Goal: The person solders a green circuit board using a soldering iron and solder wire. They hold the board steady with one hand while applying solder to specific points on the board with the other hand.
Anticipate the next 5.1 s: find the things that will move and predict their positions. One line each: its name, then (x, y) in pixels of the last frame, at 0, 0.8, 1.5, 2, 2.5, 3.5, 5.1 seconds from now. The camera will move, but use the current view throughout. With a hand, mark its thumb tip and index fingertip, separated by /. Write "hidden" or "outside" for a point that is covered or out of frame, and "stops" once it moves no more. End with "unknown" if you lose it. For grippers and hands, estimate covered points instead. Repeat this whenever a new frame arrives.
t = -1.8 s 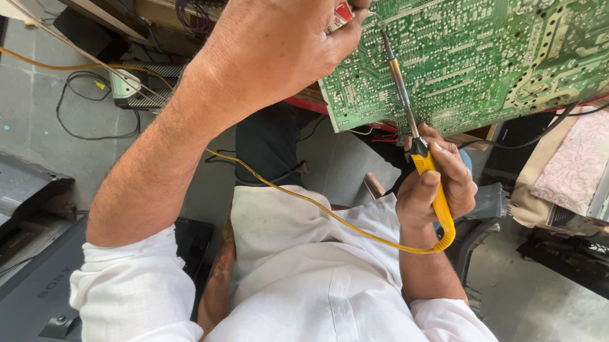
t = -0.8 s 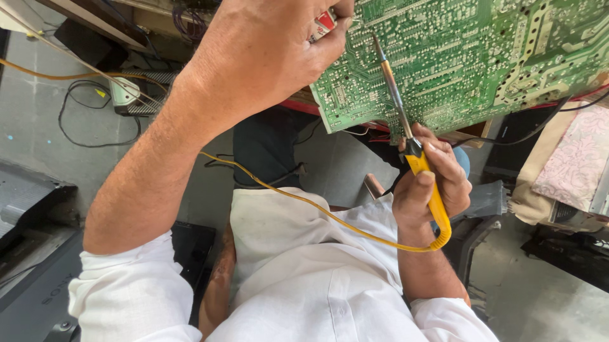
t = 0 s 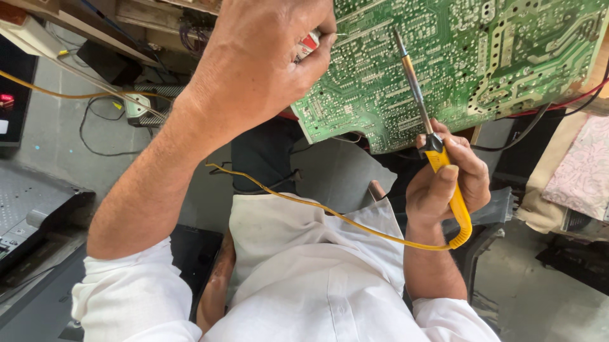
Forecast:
yellow soldering iron: (435, 150) (430, 145) (434, 143) (434, 143) (438, 146) (436, 142) (443, 127)
red and white solder wire pack: (307, 45) (332, 34) (336, 32) (335, 33) (335, 31) (337, 30) (338, 4)
left hand: (322, 40)/(310, 42) (345, 32)/(338, 31) (348, 31)/(340, 32) (349, 33)/(343, 29) (350, 32)/(349, 21) (353, 32)/(351, 19) (349, 6)/(334, 15)
right hand: (449, 172)/(453, 145) (447, 164)/(447, 137) (449, 165)/(451, 137) (449, 166)/(449, 137) (457, 167)/(457, 140) (452, 164)/(451, 136) (462, 149)/(462, 122)

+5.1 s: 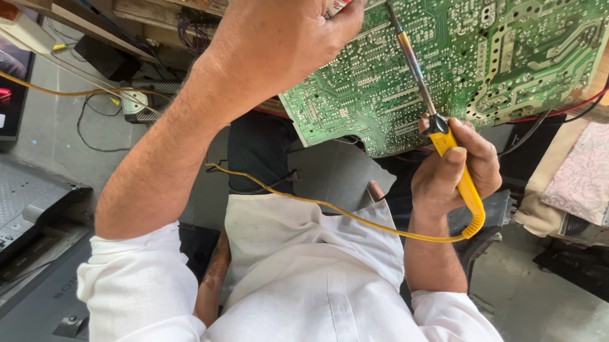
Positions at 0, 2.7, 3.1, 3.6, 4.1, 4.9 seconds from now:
yellow soldering iron: (440, 131) (402, 142) (406, 145) (405, 141) stops
red and white solder wire pack: (337, 7) (297, 23) (298, 19) (301, 18) (299, 19) (304, 17)
left hand: (347, 8)/(332, 17) (311, 24)/(305, 14) (314, 23)/(303, 13) (316, 18)/(304, 13) (313, 20)/(301, 14) (318, 17)/(310, 8)
right hand: (458, 154)/(459, 127) (411, 162)/(416, 131) (418, 167)/(422, 135) (415, 162)/(422, 131) (413, 161)/(418, 130) (416, 161)/(422, 131)

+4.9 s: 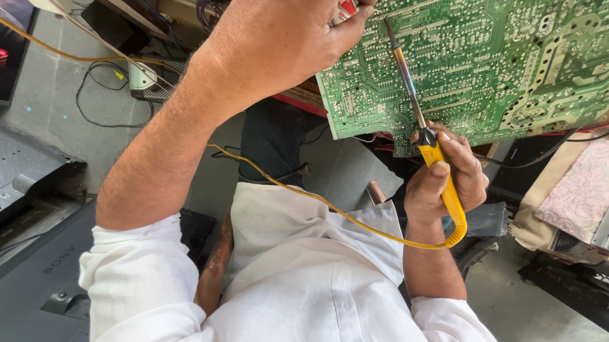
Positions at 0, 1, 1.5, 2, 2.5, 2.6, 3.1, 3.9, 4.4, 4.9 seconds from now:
yellow soldering iron: (429, 144) (426, 143) (429, 146) (428, 143) (429, 147) (440, 149) (437, 156) (432, 176) (455, 184) (430, 175)
red and white solder wire pack: (345, 10) (342, 11) (341, 9) (344, 8) (338, 12) (337, 14) (353, 191) (351, 193) (322, 103) (347, 78)
green circuit board: (464, 66) (466, 65) (467, 64) (468, 63) (467, 64) (467, 63) (464, 75) (464, 75) (464, 75) (466, 86)
left hand: (359, 12)/(353, 2) (358, 13)/outside (357, 11)/outside (359, 10)/outside (355, 18)/(351, 6) (355, 21)/(351, 10) (377, 194)/(377, 181) (376, 199)/(378, 190) (354, 86)/(356, 80) (365, 69)/(371, 63)
right hand: (439, 165)/(445, 137) (437, 165)/(444, 134) (439, 166)/(445, 136) (439, 164)/(445, 134) (441, 171)/(448, 139) (450, 180)/(458, 145) (406, 168)/(413, 166) (394, 189)/(405, 187) (443, 212)/(467, 185) (434, 198)/(445, 170)

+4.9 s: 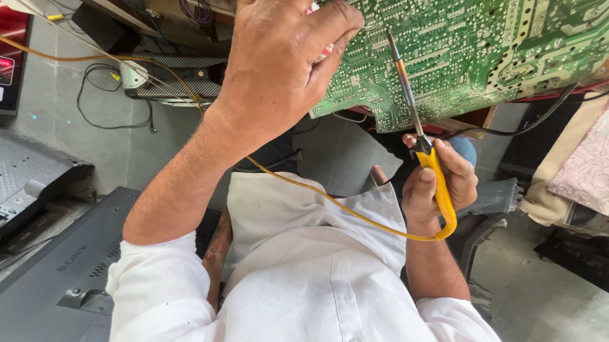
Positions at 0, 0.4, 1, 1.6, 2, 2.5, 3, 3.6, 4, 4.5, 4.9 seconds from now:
yellow soldering iron: (424, 150) (425, 144) (431, 142) (438, 139) (440, 138) (440, 136) (441, 137) (440, 138) (438, 137) (422, 142) (416, 143)
red and white solder wire pack: (324, 51) (333, 44) (339, 43) (340, 43) (339, 41) (340, 40) (339, 37) (337, 35) (339, 34) (344, 35) (344, 37)
left hand: (342, 40)/(347, 32) (348, 37)/(359, 19) (354, 38)/(363, 27) (354, 36)/(366, 28) (354, 36)/(365, 26) (353, 36)/(366, 24) (354, 35)/(364, 24) (353, 32)/(363, 18) (351, 33)/(358, 23) (357, 32)/(361, 28) (357, 33)/(361, 28)
right hand: (429, 174)/(440, 144) (431, 164)/(442, 139) (437, 162)/(447, 138) (448, 156)/(454, 132) (450, 154)/(455, 131) (449, 153)/(455, 130) (452, 153)/(457, 129) (454, 156)/(456, 131) (450, 152)/(454, 128) (431, 163)/(439, 137) (419, 163)/(430, 138)

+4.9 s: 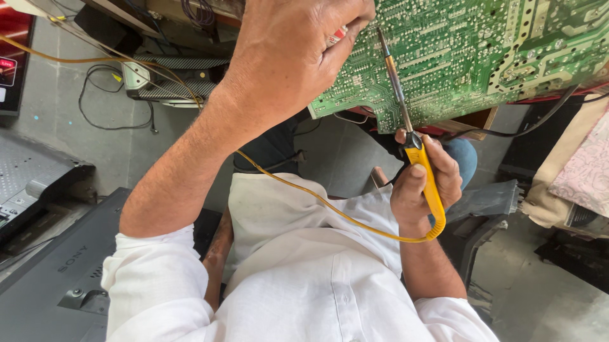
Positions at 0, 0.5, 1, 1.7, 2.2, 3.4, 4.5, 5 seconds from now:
right hand: (417, 168)/(429, 141) (429, 170)/(436, 143) (430, 161)/(437, 138) (430, 162)/(438, 139) (431, 165)/(436, 141) (422, 166)/(428, 139) (422, 164)/(430, 137) (412, 171)/(419, 142)

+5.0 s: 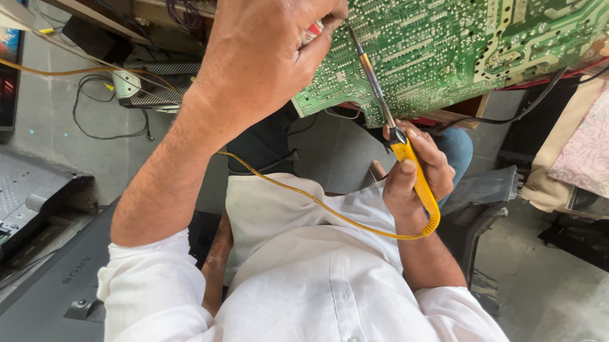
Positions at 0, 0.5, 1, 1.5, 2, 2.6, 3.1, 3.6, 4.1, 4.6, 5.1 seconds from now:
yellow soldering iron: (399, 143) (387, 148) (439, 161) (428, 185) (413, 184) stops
red and white solder wire pack: (311, 31) (290, 30) (282, 40) (297, 79) (319, 98) (325, 100) (324, 101) (318, 124) (322, 143) (335, 131) (338, 128)
green circuit board: (438, 41) (429, 53) (413, 69) (406, 81) (401, 91) (398, 90) (397, 89) (391, 87) stops
left hand: (326, 32)/(330, 20) (310, 31)/(307, 28) (306, 31)/(272, 59) (311, 75)/(306, 76) (341, 102)/(347, 93) (347, 105)/(353, 96) (342, 106)/(350, 97) (349, 115)/(346, 107) (343, 125)/(347, 108) (347, 96)/(355, 98) (348, 96)/(353, 99)
right hand: (407, 164)/(413, 133) (391, 169)/(401, 137) (452, 187)/(454, 157) (444, 205)/(442, 178) (428, 202)/(425, 178) (427, 200)/(425, 175) (422, 200)/(423, 176) (424, 204)/(424, 178) (424, 198)/(424, 172) (425, 198)/(427, 171) (428, 201)/(429, 174)

